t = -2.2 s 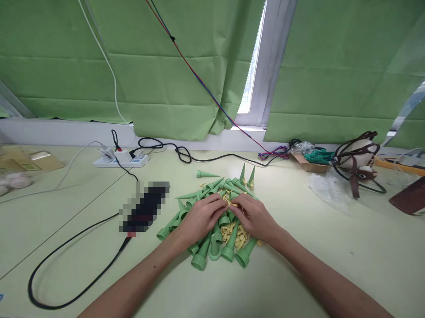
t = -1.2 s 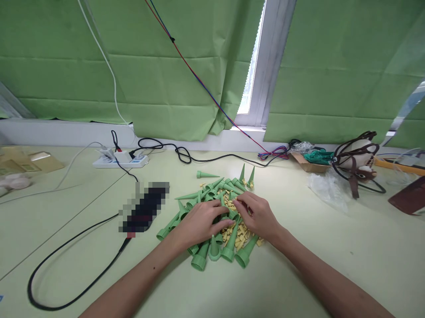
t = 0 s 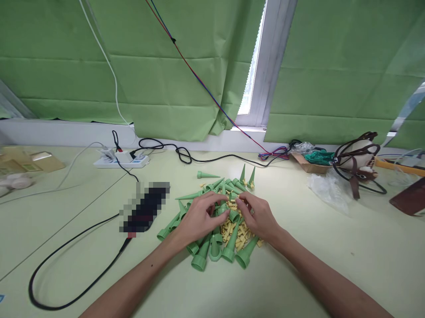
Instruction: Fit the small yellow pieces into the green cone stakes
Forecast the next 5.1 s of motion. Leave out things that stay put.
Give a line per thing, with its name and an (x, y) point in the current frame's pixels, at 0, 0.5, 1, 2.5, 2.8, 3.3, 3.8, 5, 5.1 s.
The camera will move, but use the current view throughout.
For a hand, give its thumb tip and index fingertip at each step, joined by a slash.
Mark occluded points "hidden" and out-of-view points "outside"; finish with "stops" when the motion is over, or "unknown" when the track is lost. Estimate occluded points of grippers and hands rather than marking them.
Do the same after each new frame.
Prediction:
green cone stake: (221, 210) (222, 208) (222, 207) (223, 210) (224, 210) (225, 205) (228, 203) (230, 207) (231, 205)
left hand: (228, 210)/(230, 201) (229, 210)/(232, 200) (230, 209)/(232, 197) (231, 216)/(234, 200) (231, 218)/(235, 202) (231, 219)/(228, 187) (222, 197)/(223, 198) (231, 210)/(226, 214) (229, 210)/(225, 215)
right hand: (238, 201)/(237, 206) (237, 205)/(235, 209) (237, 204)/(233, 207) (234, 205)/(238, 215) (234, 205)/(241, 216) (234, 203)/(242, 216) (240, 199)/(243, 209) (241, 200)/(247, 215) (241, 200)/(248, 217)

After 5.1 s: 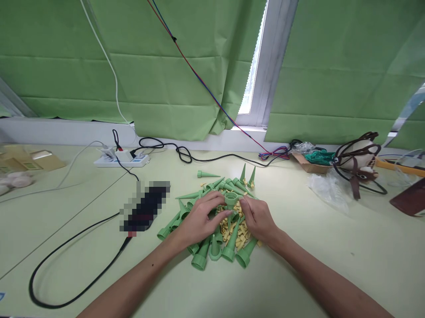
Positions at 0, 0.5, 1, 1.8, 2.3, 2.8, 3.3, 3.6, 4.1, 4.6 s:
left hand: (230, 209)/(226, 214) (224, 205)/(229, 200) (229, 203)/(219, 215) (231, 212)/(234, 210) (226, 206)/(228, 196) (232, 207)/(226, 214) (233, 210)/(224, 213) (231, 211)/(231, 209) (225, 210)/(238, 202) (223, 205)/(228, 201)
right hand: (242, 200)/(248, 216) (243, 200)/(247, 214) (240, 201)/(241, 210) (238, 202)/(246, 215) (241, 198)/(247, 211) (242, 199)/(243, 209) (243, 200)/(246, 214) stops

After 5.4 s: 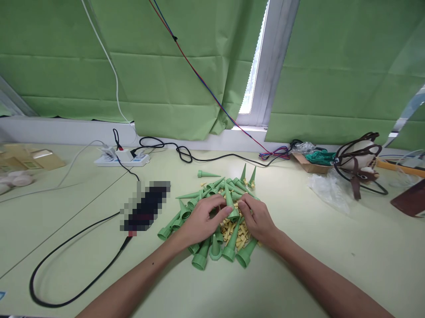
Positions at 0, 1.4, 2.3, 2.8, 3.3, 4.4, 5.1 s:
left hand: (232, 206)/(223, 216) (227, 201)/(225, 210) (234, 210)/(225, 214) (234, 214)/(236, 203) (226, 211)/(239, 204) (232, 206)/(224, 214) (232, 212)/(233, 211)

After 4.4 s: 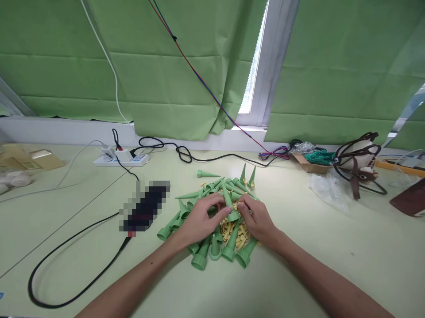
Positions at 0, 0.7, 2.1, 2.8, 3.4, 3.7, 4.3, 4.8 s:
left hand: (232, 206)/(223, 214) (232, 212)/(233, 211) (230, 203)/(223, 215) (233, 209)/(231, 202) (231, 212)/(234, 197) (228, 211)/(237, 201) (223, 197)/(223, 205) (231, 204)/(220, 217)

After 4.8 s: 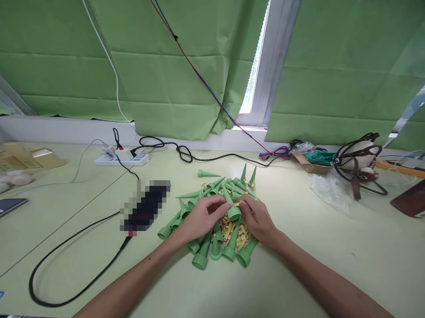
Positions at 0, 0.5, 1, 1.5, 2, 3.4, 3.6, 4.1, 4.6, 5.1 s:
left hand: (232, 204)/(221, 216) (234, 208)/(226, 215) (231, 212)/(232, 215) (228, 206)/(232, 196) (230, 201)/(226, 209) (233, 212)/(234, 198) (233, 212)/(235, 198) (230, 212)/(237, 200) (224, 197)/(222, 216) (231, 203)/(220, 218)
right hand: (240, 201)/(241, 212) (239, 202)/(244, 214) (238, 201)/(245, 215) (241, 198)/(246, 211) (241, 199)/(242, 210) (242, 199)/(247, 216) (242, 199)/(248, 216) (243, 200)/(250, 217) (246, 200)/(247, 214) (241, 202)/(243, 214)

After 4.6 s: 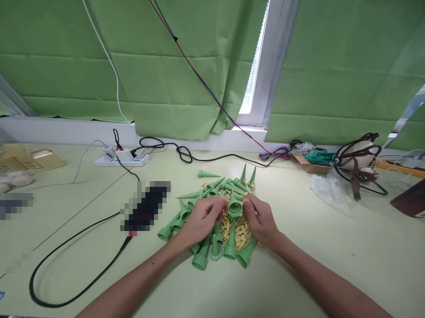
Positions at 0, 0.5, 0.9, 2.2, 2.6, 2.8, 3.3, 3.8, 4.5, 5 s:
left hand: (224, 197)/(222, 216) (230, 203)/(220, 219) (232, 207)/(224, 216) (231, 213)/(236, 207) (228, 199)/(229, 196) (232, 202)/(232, 202) (234, 213)/(233, 202) (230, 205)/(229, 200) (227, 202)/(225, 222) (234, 210)/(231, 218)

